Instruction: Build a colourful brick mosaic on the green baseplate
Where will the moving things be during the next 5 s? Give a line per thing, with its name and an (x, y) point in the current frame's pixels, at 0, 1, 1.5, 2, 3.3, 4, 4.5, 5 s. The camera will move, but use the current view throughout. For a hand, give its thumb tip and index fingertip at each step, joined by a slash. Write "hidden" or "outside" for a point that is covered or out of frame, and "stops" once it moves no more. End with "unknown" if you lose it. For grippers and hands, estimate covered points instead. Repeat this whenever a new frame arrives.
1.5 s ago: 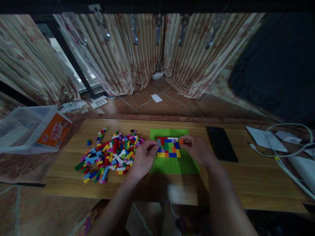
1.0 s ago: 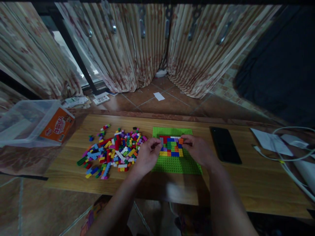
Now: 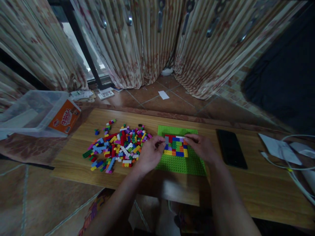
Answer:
small teal-green brick: hidden hidden hidden hidden hidden (95, 137) (130, 145) (190, 129)
left hand: (165, 144)/(167, 144) (162, 144)/(164, 143) (161, 144)/(164, 144) (157, 143)/(161, 143) outside (20, 140)/(23, 139) (105, 128)/(106, 128) (157, 144)/(159, 144)
right hand: (184, 138)/(183, 137) (187, 137)/(183, 140) (184, 143)/(184, 140) (189, 139)/(190, 139) (86, 160)/(84, 154) (94, 142)/(95, 138) (132, 145)/(133, 143) (191, 131)/(190, 132)

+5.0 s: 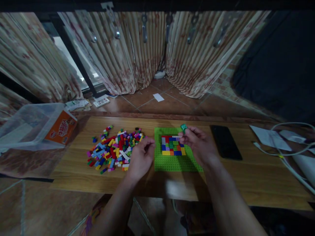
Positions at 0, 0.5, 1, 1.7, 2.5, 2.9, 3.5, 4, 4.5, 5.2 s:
small teal-green brick: (184, 127) (180, 133) (181, 133) (184, 147) (182, 146) (182, 146) (179, 146) stops
left hand: (155, 145)/(157, 145) (158, 146)/(161, 145) (158, 146)/(162, 145) (166, 149)/(169, 148) (170, 151)/(173, 148) (169, 151)/(173, 148) (170, 152)/(173, 148) (172, 155)/(174, 146) (173, 157)/(175, 147) (173, 158)/(174, 147)
right hand: (185, 129)/(184, 130) (182, 134)/(181, 133) (182, 135)/(182, 133) (187, 148)/(186, 147) (184, 150)/(184, 145) (184, 150)/(183, 147) (180, 150)/(179, 147) (180, 149)/(179, 146) (178, 144)/(184, 150) (177, 144)/(183, 151)

